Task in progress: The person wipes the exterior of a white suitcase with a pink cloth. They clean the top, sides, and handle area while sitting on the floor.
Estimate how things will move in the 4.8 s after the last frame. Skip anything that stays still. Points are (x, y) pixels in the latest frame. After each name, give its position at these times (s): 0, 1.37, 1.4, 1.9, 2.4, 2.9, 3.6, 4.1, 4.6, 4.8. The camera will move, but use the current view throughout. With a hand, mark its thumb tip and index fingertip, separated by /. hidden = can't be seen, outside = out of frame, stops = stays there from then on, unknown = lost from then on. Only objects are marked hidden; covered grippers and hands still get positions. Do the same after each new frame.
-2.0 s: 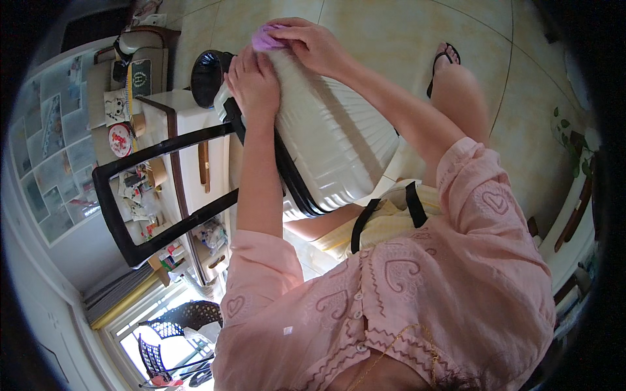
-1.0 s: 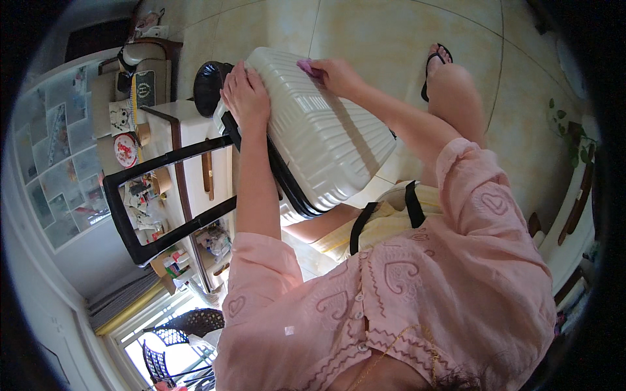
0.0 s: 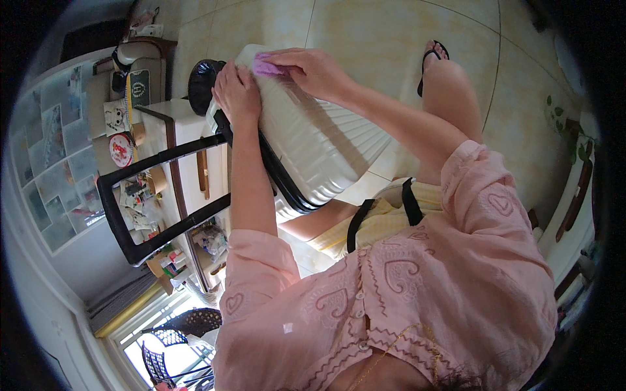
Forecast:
pink cloth: (267, 65) (277, 72) (269, 69) (292, 76) (303, 81) (289, 66) (316, 64) (303, 76) (310, 88) (333, 94)
left hand: (242, 68)/(232, 59) (236, 71)/(226, 63) (238, 69)/(227, 61) (235, 72)/(225, 65) (234, 71)/(226, 64) (243, 67)/(232, 58) (249, 66)/(238, 56) (237, 69)/(227, 63) (229, 71)/(219, 66) (231, 71)/(222, 65)
right hand: (289, 67)/(265, 59) (292, 74)/(274, 68) (284, 71)/(263, 65) (305, 79)/(288, 71) (315, 86)/(302, 79) (302, 71)/(287, 63) (323, 68)/(313, 61) (312, 80)/(303, 75) (324, 91)/(315, 87) (337, 95)/(333, 95)

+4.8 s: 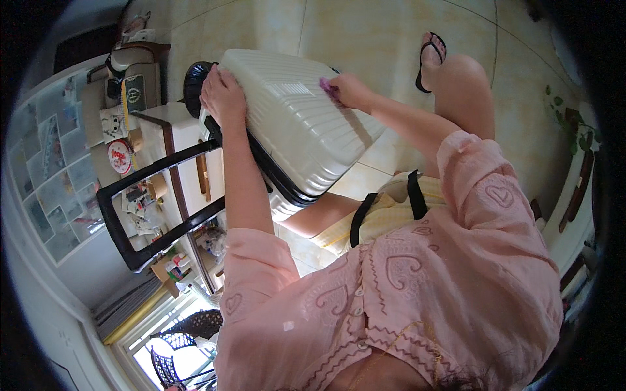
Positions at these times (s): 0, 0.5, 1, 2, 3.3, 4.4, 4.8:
pink cloth: (329, 88) (306, 97) (289, 103) (322, 95) (270, 50) (307, 52) (333, 69)
left hand: (224, 70)/(214, 65) (219, 73)/(209, 68) (221, 71)/(212, 65) (222, 71)/(212, 66) (243, 62)/(231, 53) stops
right hand: (333, 90)/(329, 90) (321, 102)/(313, 97) (310, 111)/(298, 105) (332, 101)/(323, 97) (285, 57)/(268, 48) (315, 56)/(304, 52) (339, 75)/(330, 71)

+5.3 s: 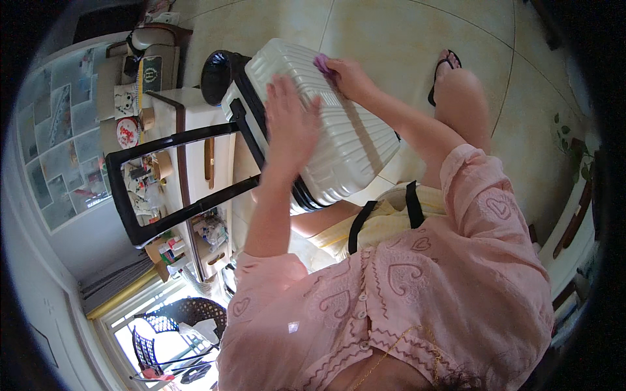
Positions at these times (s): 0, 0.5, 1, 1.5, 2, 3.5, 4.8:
white ribbed suitcase: (309, 125) (305, 104) (311, 88) (320, 75) (343, 47) (418, 40) (502, 66)
pink cloth: (324, 65) (344, 50) (333, 28) (328, 18) (389, 6) (473, 27) (539, 91)
left hand: (317, 99)/(283, 77) (320, 91)/(292, 55) (342, 96)/(299, 61) (353, 90)/(321, 47) (369, 72)/(357, 24) (445, 76)/(441, 29) (493, 86)/(497, 40)
right hand: (329, 72)/(316, 63) (349, 51)/(340, 40) (343, 40)/(320, 32) (338, 29)/(323, 23) (399, 18)/(378, 3) (482, 40)/(465, 18) (540, 108)/(535, 86)

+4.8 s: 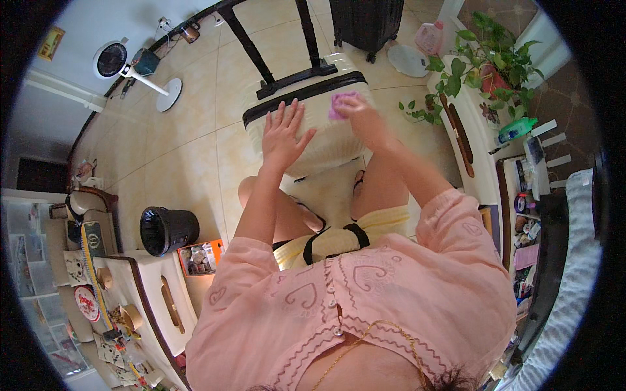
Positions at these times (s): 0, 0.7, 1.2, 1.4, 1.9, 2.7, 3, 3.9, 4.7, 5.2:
pink cloth: (340, 106) (348, 100) (335, 104) (358, 94) (321, 107) (319, 110) (361, 94) (315, 120) (316, 109) (302, 123)
left hand: (314, 130)/(301, 104) (315, 136)/(302, 109) (322, 139)/(309, 111) (324, 139)/(309, 112) stops
right hand: (348, 114)/(336, 106) (351, 105)/(345, 98) (339, 113)/(329, 101) (360, 99)/(354, 90) (320, 111)/(319, 102) (321, 114)/(316, 106) (356, 97)/(357, 91) (320, 125)/(310, 119) (317, 113)/(312, 105) (309, 128)/(296, 124)

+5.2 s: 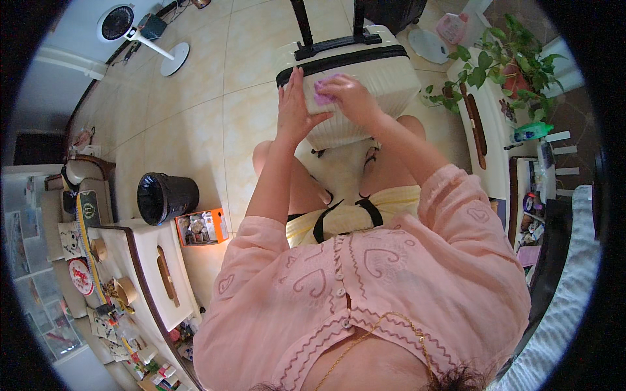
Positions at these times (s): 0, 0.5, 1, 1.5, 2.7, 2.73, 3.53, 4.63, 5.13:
white ribbed suitcase: (346, 86) (344, 84) (344, 87) (344, 87) (339, 85) (340, 85) (350, 87) (328, 76) (331, 81)
pink cloth: (326, 90) (322, 88) (352, 89) (293, 81) (321, 96) (323, 101) (302, 80) (312, 113) (291, 90)
right hand: (333, 96)/(319, 90) (329, 93)/(316, 86) (357, 89)/(348, 77) (346, 80)/(336, 63) (335, 75)/(330, 54) (336, 75)/(330, 54) (340, 81)/(334, 60) (326, 71)/(329, 48) (331, 75)/(327, 55)

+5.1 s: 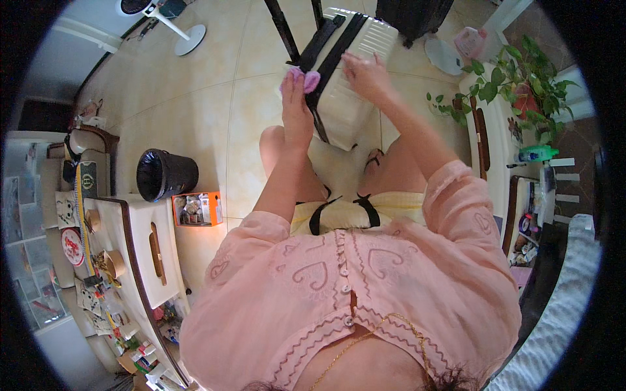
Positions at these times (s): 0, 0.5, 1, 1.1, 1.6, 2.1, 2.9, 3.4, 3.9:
pink cloth: (301, 80) (280, 62) (293, 73) (281, 79) (315, 76) (304, 70) (294, 73) (295, 76) (290, 53)
left hand: (301, 93)/(303, 74) (285, 73)/(279, 58) (291, 87)/(291, 73) (281, 94)/(281, 82) (320, 87)/(322, 70) (306, 86)/(305, 66) (296, 86)/(296, 68) (316, 90)/(298, 73) (312, 68)/(296, 56)
right hand: (343, 70)/(342, 51) (332, 68)/(336, 50) (338, 71)/(331, 50) (338, 69)/(333, 49) (338, 71)/(333, 53) (337, 71)/(332, 54) (333, 69)/(332, 51) (331, 84)/(323, 64) unknown

